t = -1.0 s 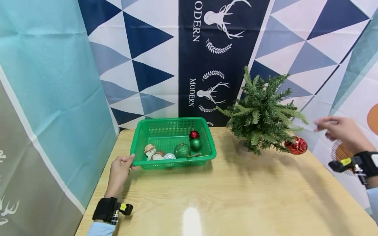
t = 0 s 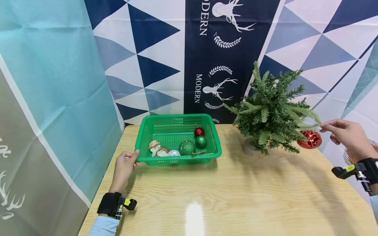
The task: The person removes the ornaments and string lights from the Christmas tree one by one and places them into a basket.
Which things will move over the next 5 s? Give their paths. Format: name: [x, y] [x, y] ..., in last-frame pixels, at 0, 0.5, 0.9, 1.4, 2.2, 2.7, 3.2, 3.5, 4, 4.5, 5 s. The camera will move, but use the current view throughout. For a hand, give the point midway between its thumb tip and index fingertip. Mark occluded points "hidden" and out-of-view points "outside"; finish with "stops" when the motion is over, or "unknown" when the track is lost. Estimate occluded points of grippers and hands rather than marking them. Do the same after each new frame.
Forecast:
large red bauble with gold swirls: [310, 139] [311, 139] [310, 139] [307, 141] [307, 144] [305, 148] [314, 136] [309, 137] [313, 143] [314, 146] [319, 151]
right hand: [326, 126] [327, 122] [328, 125] [325, 128] [321, 130] [315, 135] [327, 125] [326, 120] [329, 126] [331, 130] [337, 135]

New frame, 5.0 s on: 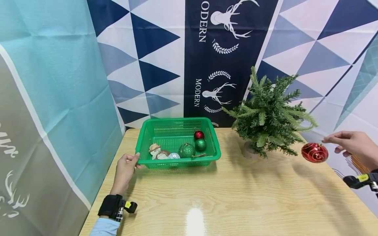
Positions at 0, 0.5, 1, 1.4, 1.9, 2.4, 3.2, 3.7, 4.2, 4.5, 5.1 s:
large red bauble with gold swirls: [315, 153] [317, 155] [315, 159] [312, 164] [298, 164] [285, 165] [265, 162] [254, 159] [248, 157] [243, 155] [236, 152]
right hand: [334, 137] [337, 139] [336, 141] [332, 143] [319, 144] [305, 145] [283, 144] [269, 142] [262, 139] [257, 139] [249, 136]

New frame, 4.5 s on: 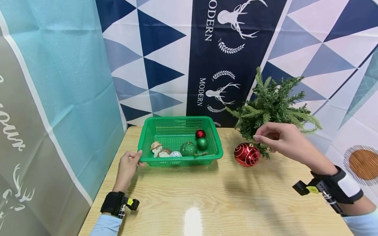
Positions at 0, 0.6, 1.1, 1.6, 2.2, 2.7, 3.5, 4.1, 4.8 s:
large red bauble with gold swirls: [247, 155] [240, 152] [234, 150] [230, 148] [224, 147] [220, 145] [210, 144] [204, 143] [197, 146]
right hand: [261, 139] [254, 136] [247, 134] [242, 133] [234, 132] [230, 131] [219, 131] [213, 134] [211, 141]

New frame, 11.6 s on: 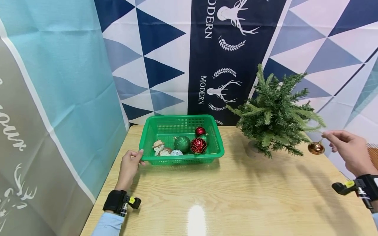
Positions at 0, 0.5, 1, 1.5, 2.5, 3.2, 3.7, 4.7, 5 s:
small shiny copper bauble: [316, 148] [308, 153] [310, 155] [310, 158] [292, 158] [277, 156] [264, 155] [242, 150] [239, 151]
right hand: [330, 135] [323, 142] [324, 143] [328, 144] [312, 142] [295, 142] [282, 140] [257, 137] [252, 136]

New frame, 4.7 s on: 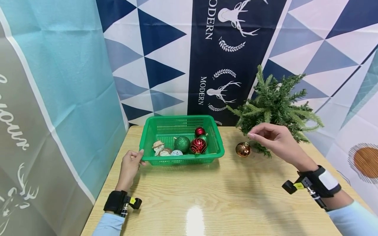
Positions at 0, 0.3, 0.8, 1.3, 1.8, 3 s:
small shiny copper bauble: [243, 149] [239, 151] [233, 149] [226, 147] [221, 147] [211, 148]
right hand: [258, 136] [252, 136] [245, 134] [236, 133] [229, 134] [218, 135]

